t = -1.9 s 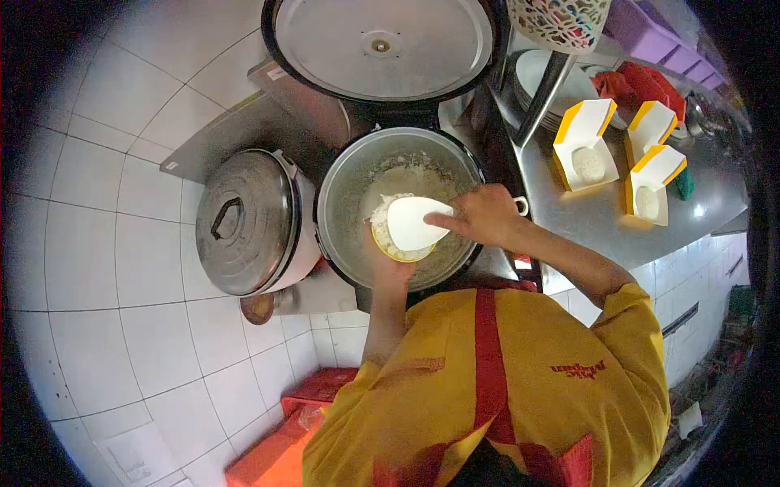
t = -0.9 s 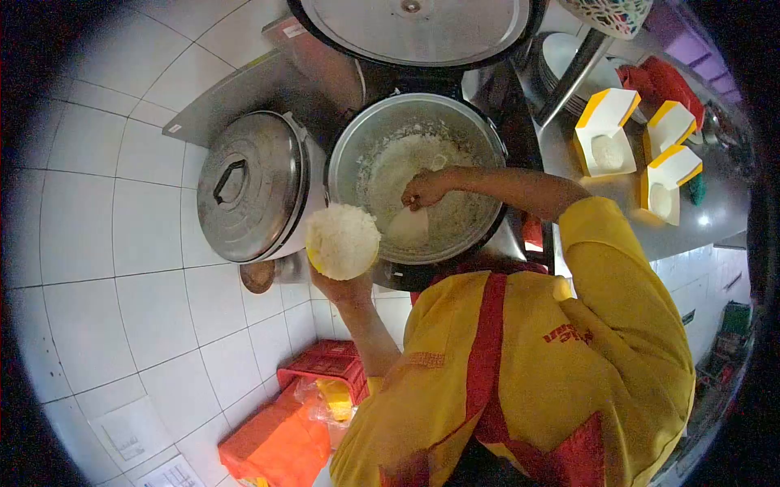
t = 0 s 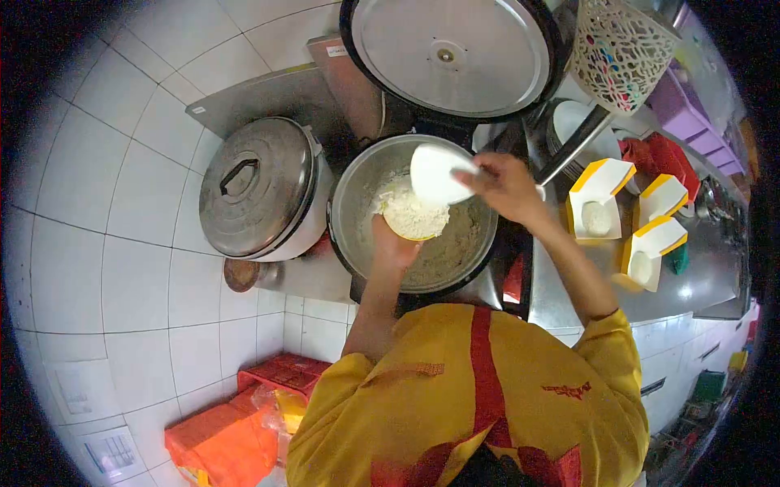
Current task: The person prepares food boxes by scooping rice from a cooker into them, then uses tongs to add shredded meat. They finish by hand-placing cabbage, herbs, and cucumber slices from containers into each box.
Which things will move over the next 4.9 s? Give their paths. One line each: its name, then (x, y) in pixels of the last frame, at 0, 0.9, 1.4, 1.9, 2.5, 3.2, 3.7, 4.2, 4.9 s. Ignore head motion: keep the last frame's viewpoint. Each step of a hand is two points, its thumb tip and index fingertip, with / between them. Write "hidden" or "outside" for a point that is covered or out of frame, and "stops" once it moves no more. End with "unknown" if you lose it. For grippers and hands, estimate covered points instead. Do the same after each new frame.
white rice paddle: (441, 174) (435, 217) (458, 168) (432, 200) (426, 213) (460, 173) (452, 208) (691, 238) (669, 286)
small yellow bowl: (416, 217) (419, 228) (410, 217) (417, 234) (417, 236) (420, 228) (383, 221) (574, 248) (663, 213)
molded rice portion: (414, 213) (405, 214) (409, 212) (417, 232) (416, 241) (419, 224) (375, 220) (555, 244) (631, 229)
left hand: (379, 195)/(411, 182) (397, 204)/(418, 190) (389, 218)/(412, 197) (392, 213)/(416, 202) (414, 227)/(416, 200) (400, 223)/(420, 208) (366, 224)/(394, 208) (566, 228)/(584, 211) (667, 209)/(665, 201)
right hand: (460, 175)/(471, 170) (444, 212)/(462, 205) (471, 172)/(484, 174) (443, 197)/(461, 191) (437, 208)/(457, 199) (457, 178)/(480, 181) (475, 203)/(487, 212) (684, 242)/(692, 243) (667, 281)/(671, 274)

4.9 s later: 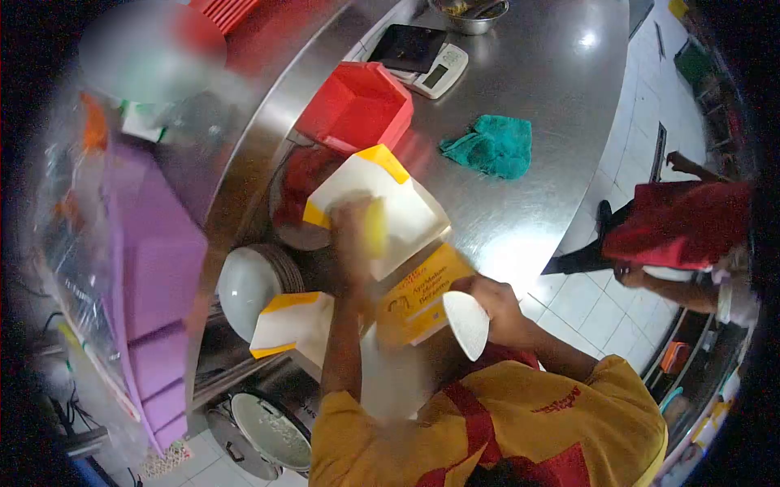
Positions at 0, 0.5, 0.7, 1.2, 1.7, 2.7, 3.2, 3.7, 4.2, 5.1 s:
white rice paddle: (466, 323) (481, 314) (372, 370) hidden hidden hidden hidden hidden hidden hidden
small yellow bowl: (372, 228) (320, 358) (310, 435) hidden hidden hidden hidden hidden hidden hidden
yellow and white food box: (420, 296) (418, 308) (389, 336) outside outside (439, 358) (484, 269) (568, 66) (568, 25) (549, 4)
yellow and white food box: (388, 207) (388, 207) (388, 207) (388, 207) (388, 207) (388, 207) (388, 207) (370, 211) (455, 251) (551, 7)
green cloth: (491, 146) (491, 146) (491, 146) (491, 146) (491, 146) (491, 146) (491, 146) (491, 146) (424, 167) (419, 174)
molded rice portion: (345, 334) (400, 215) (400, 215) (400, 215) (400, 215) (400, 215) (400, 215) (397, 218) (471, 241) (566, 24)
left hand: (368, 220)/(363, 198) (302, 362)/(299, 337) (287, 451)/(295, 424) unknown
right hand: (459, 313)/(459, 294) (457, 320)/(465, 282) (377, 395)/(368, 365) unknown

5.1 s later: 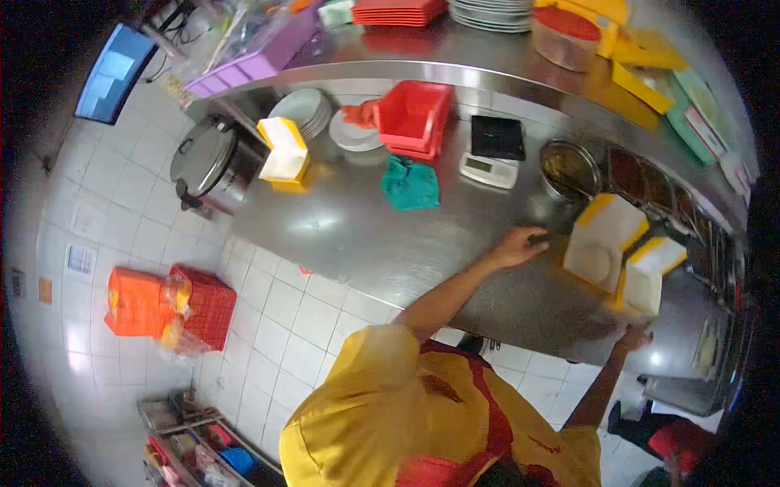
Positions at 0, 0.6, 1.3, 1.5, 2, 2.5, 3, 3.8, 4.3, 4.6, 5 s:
yellow and white food box: (284, 153) (283, 167) (542, 234) (588, 241) (589, 222) stops
yellow and white food box: (647, 278) (671, 281) stops
yellow and white food box: (603, 242) (606, 239) (634, 258) (649, 251) (642, 230) stops
metal tongs: (575, 186) (575, 186) (575, 186) (575, 186) (564, 189) (564, 206) hidden hidden hidden hidden hidden
molded rice portion: (594, 263) (598, 256) (631, 272) (648, 262) hidden hidden hidden hidden (637, 259) stops
left hand: (538, 240)/(538, 226) (305, 199)/(304, 199) (545, 291)/(547, 281) (585, 294)/(587, 282) (498, 187)/(490, 175) (465, 163)/(461, 158) (460, 151)/(458, 151) (462, 145)/(463, 146) (453, 154)/(454, 153) (446, 173)/(443, 180) (405, 181)/(407, 193)
right hand: (633, 318)/(644, 314) (596, 268)/(581, 273) (625, 293)/(629, 293) (644, 273)/(649, 273) (569, 171)/(573, 156) (570, 190)/(570, 179) (601, 168)/(604, 161) (594, 160)/(604, 149) (532, 148)/(536, 137) (594, 159)/(604, 147) (589, 168)/(600, 162)

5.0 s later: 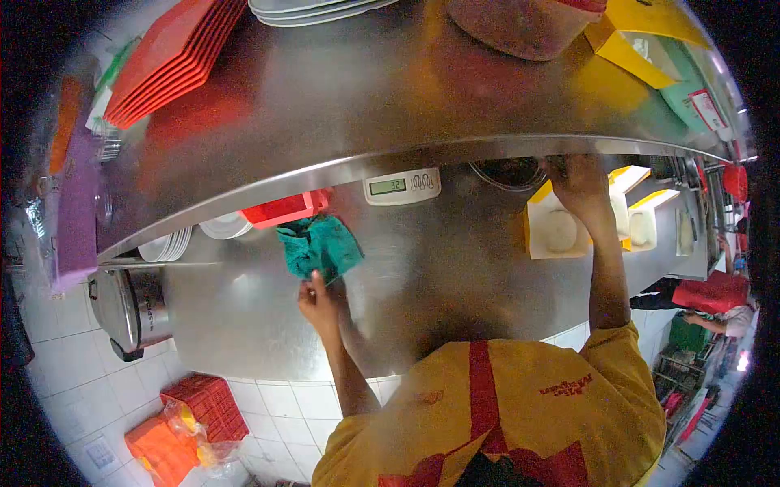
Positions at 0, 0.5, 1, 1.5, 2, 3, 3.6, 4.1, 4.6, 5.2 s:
metal tongs: hidden hidden hidden hidden hidden hidden (441, 174) (492, 177) (539, 182) (461, 204)
left hand: (314, 270)/(324, 277) (283, 283)/(287, 293) (295, 281)/(295, 289) (302, 280)/(296, 277) (299, 291)/(298, 288) (299, 289)/(297, 289) (299, 286)/(299, 287) (297, 293)/(297, 293) (299, 285)/(299, 287) (350, 231)/(348, 225)
right hand: (547, 161)/(557, 145) (527, 163)/(534, 137) (550, 163)/(555, 155) (544, 143)/(549, 137) (478, 160)/(468, 132) (510, 151)/(523, 133) (443, 175)/(455, 166) (461, 154)/(466, 134) (544, 179)/(557, 180) (479, 217)/(492, 205)

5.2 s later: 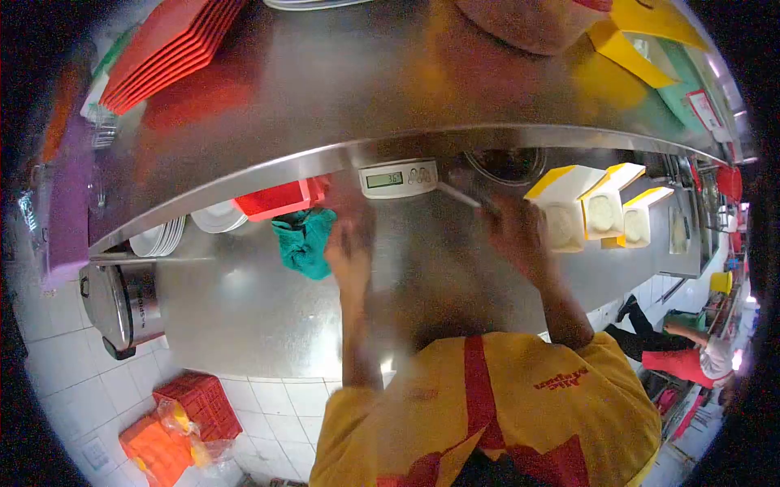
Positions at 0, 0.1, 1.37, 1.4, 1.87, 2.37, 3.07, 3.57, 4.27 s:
black square plate: hidden hidden (524, 258) (525, 257) (525, 256) (528, 259) (542, 260) (528, 226) (538, 219)
metal tongs: (461, 196) (465, 227) (565, 279) (563, 277) (563, 283) (564, 286) hidden hidden (555, 237)
shredded meat portion: hidden hidden (508, 243) (507, 243) (523, 253) (509, 252) (507, 247) (503, 223) (522, 215)
left hand: (348, 222)/(345, 217) (357, 174)/(352, 171) (503, 288)/(499, 281) (503, 286)/(500, 280) (504, 284)/(499, 280) (507, 287)/(503, 280) (539, 285)/(536, 272) (509, 251)/(501, 238) (521, 222)/(517, 216)
right hand: (480, 209)/(492, 197) (487, 240)/(498, 232) (577, 296)/(580, 287) (576, 295)/(579, 287) (573, 300)/(579, 293) (570, 306)/(577, 295) (537, 282)/(542, 271) (568, 278)/(572, 272) (562, 248)/(560, 240)

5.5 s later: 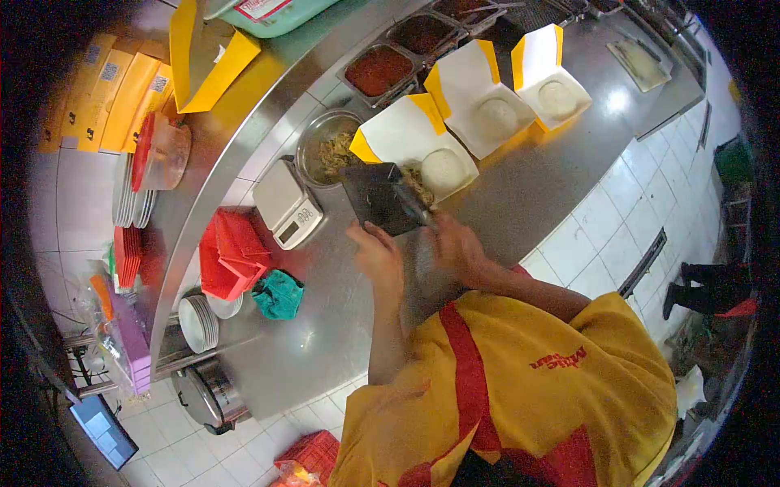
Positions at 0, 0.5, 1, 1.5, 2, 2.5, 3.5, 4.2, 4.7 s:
yellow and white food box: (548, 79) (548, 79) (548, 79) (548, 79) (548, 79) (548, 79) (548, 79) (559, 66) (577, 45)
black square plate: (384, 198) (375, 206) (351, 222) (355, 226) (370, 213) (297, 235) (274, 194) stops
metal tongs: (416, 205) (421, 207) (417, 191) (417, 196) (420, 199) (432, 211) hidden hidden hidden
left hand: (374, 220)/(359, 215) (362, 226)/(353, 223) (332, 252)/(331, 254) (335, 254)/(334, 252) (351, 236)/(345, 231) (287, 266)/(286, 264) (303, 223)/(277, 243) (464, 244)/(458, 244) (532, 147)/(517, 147)
right hand: (428, 229)/(435, 218) (436, 226)/(444, 218) (439, 210)/(440, 200) (440, 214)/(442, 203) (435, 219)/(438, 202) (444, 219)/(443, 201) (450, 245)/(457, 239) (569, 84)/(574, 64) (595, 29)/(601, 19)

